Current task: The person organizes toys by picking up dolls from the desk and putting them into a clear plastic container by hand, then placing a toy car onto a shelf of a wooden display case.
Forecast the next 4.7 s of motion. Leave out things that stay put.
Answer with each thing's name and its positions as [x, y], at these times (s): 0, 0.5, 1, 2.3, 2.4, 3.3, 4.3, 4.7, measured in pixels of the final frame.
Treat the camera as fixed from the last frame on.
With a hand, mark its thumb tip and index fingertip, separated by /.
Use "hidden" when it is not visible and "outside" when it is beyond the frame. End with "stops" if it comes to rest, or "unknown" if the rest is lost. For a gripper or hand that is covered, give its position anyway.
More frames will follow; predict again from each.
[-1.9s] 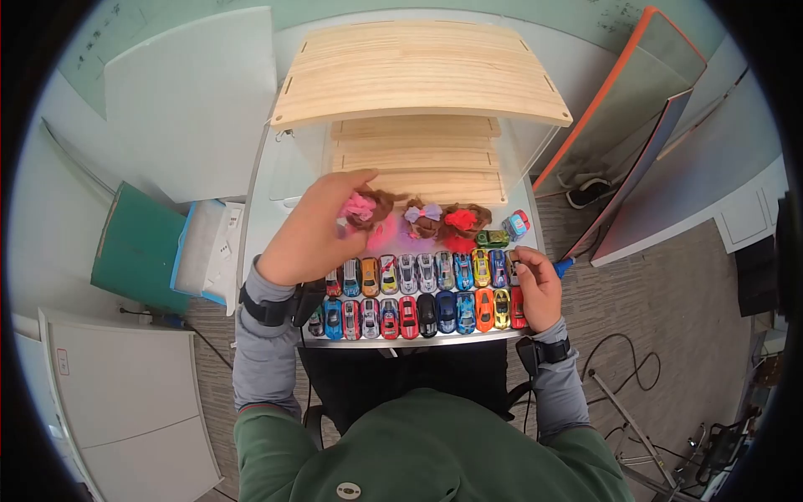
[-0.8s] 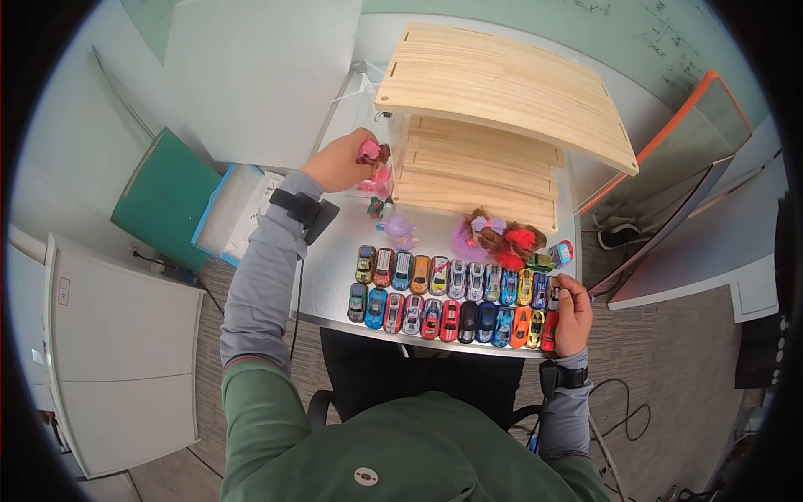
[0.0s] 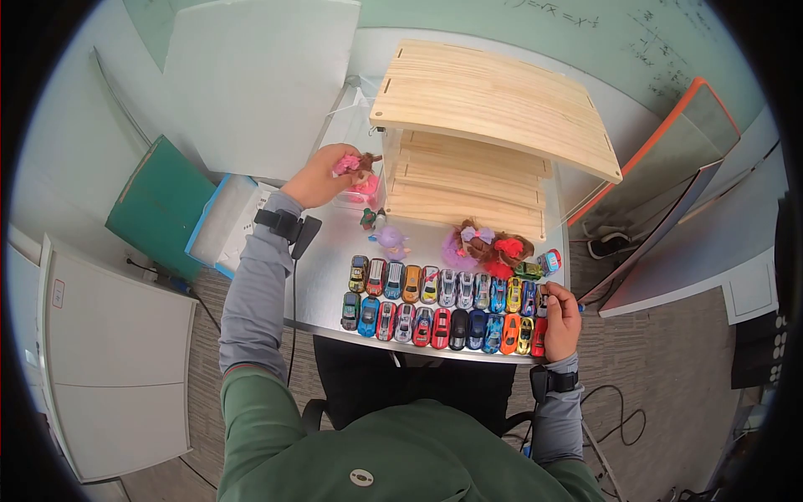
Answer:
doll with purple bow and purple dress: [469, 242] [469, 242] [469, 242] [482, 245] [481, 245] [317, 144] [366, 151] [369, 153]
left hand: [356, 177]/[358, 157] [352, 180]/[357, 158] [344, 186]/[356, 154] [465, 252]/[473, 231] [465, 253]/[473, 231] [316, 159]/[303, 131] [359, 159]/[356, 141] [352, 156]/[359, 141]

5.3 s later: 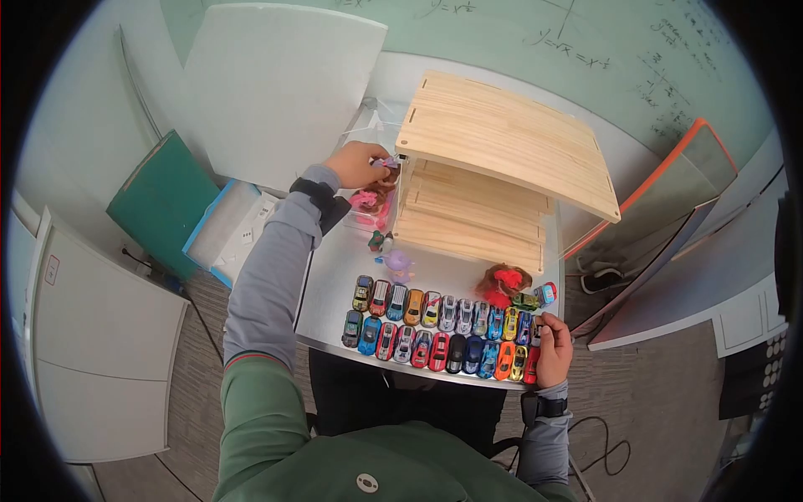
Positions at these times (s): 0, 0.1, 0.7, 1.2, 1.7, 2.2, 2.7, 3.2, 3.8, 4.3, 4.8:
small lavender figurine: [398, 264] [398, 264] [398, 264] [399, 261] [368, 128] [388, 156] stops
doll with red bow and red dress: [504, 284] [504, 284] [504, 284] [504, 284] [504, 284] [504, 284] [504, 284] [504, 284] [509, 287] [516, 289] [342, 159]
left hand: [385, 174]/[385, 161] [376, 173]/[380, 159] [387, 276]/[406, 245] [392, 269]/[403, 245] [367, 130]/[366, 113] [385, 153]/[391, 144] [378, 153]/[388, 141] [350, 138]/[359, 131] [495, 307]/[526, 271] [507, 297]/[523, 278] [336, 173]/[346, 138]

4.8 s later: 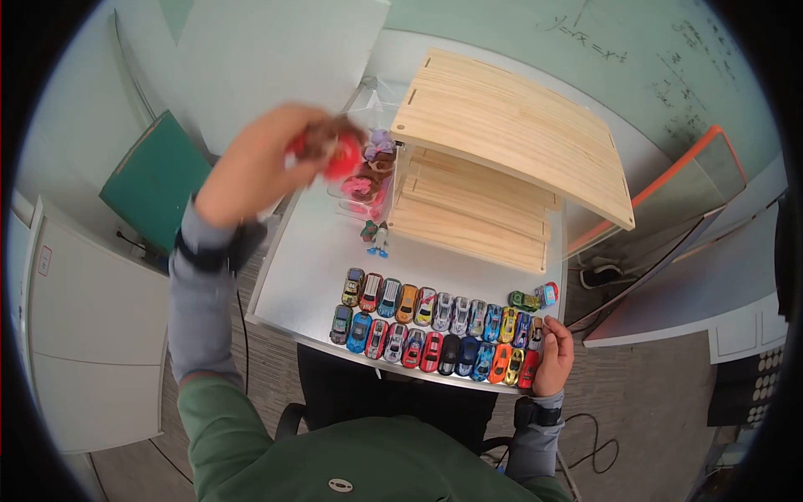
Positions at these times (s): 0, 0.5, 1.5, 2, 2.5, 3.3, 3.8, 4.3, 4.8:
doll with red bow and red dress: [330, 146] [395, 116] [383, 123] stops
left hand: [323, 161]/[335, 122] [393, 120]/[395, 102] [354, 135]/[349, 121] [315, 190]/[321, 186] [367, 198]/[363, 170] [356, 178]/[359, 167] [364, 191]/[362, 161] [362, 184]/[366, 170] [351, 178]/[355, 170]

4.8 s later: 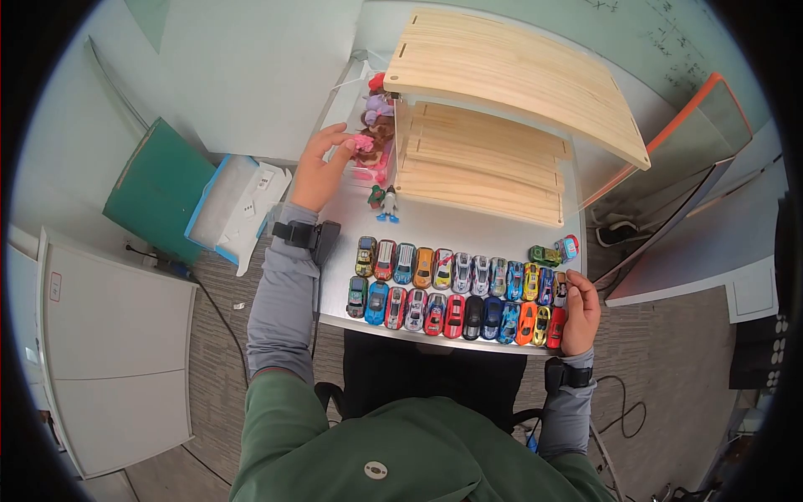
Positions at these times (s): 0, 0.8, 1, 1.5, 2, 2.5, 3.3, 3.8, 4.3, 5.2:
left hand: [350, 144]/[354, 137] [308, 145]/[316, 166] [317, 158]/[323, 166] [363, 275]/[361, 238] [386, 283]/[383, 253] [381, 279]/[379, 249] [351, 185]/[343, 206] [357, 191]/[348, 211] [364, 193]/[356, 213] [363, 192]/[355, 212]
right hand: [573, 288]/[570, 273] [574, 288]/[572, 273] [572, 289]/[571, 275] [597, 290]/[584, 267] [590, 289]/[581, 268] [592, 286]/[587, 265] [591, 268]/[587, 256] [589, 268]/[586, 257] [584, 270]/[586, 258] [578, 272]/[582, 258]

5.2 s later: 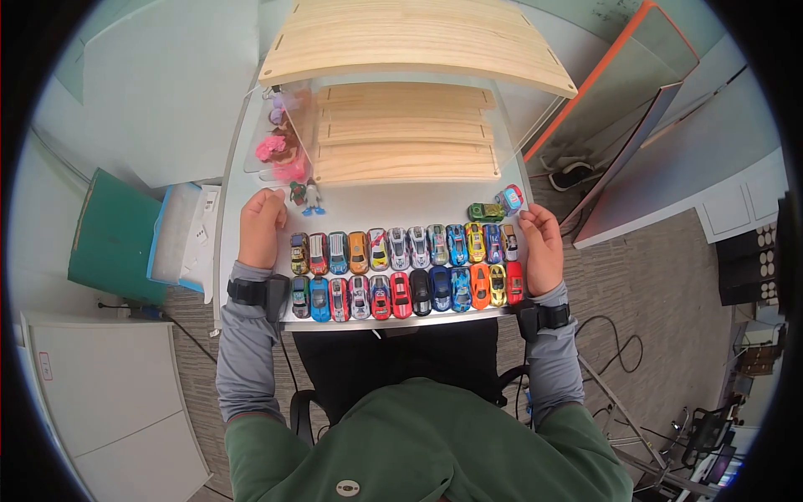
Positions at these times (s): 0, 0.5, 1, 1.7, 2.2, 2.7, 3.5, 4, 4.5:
green toy car: [486, 212] [486, 212] [482, 210] [450, 199] [450, 195] [430, 156] [342, 61] hidden hidden
left hand: [280, 192]/[277, 213] [258, 182]/[275, 210] [242, 183]/[270, 210] [235, 182]/[265, 206] [237, 182]/[264, 206] [238, 182]/[267, 207] [243, 180]/[268, 208] [245, 180]/[269, 207] unknown
right hand: [526, 222]/[527, 206] [525, 219]/[525, 202] [491, 217]/[489, 203] [468, 201]/[450, 191] [440, 209]/[462, 179] [423, 172]/[437, 142] [342, 77]/[349, 57] [333, 71]/[338, 56] [330, 68]/[335, 57]

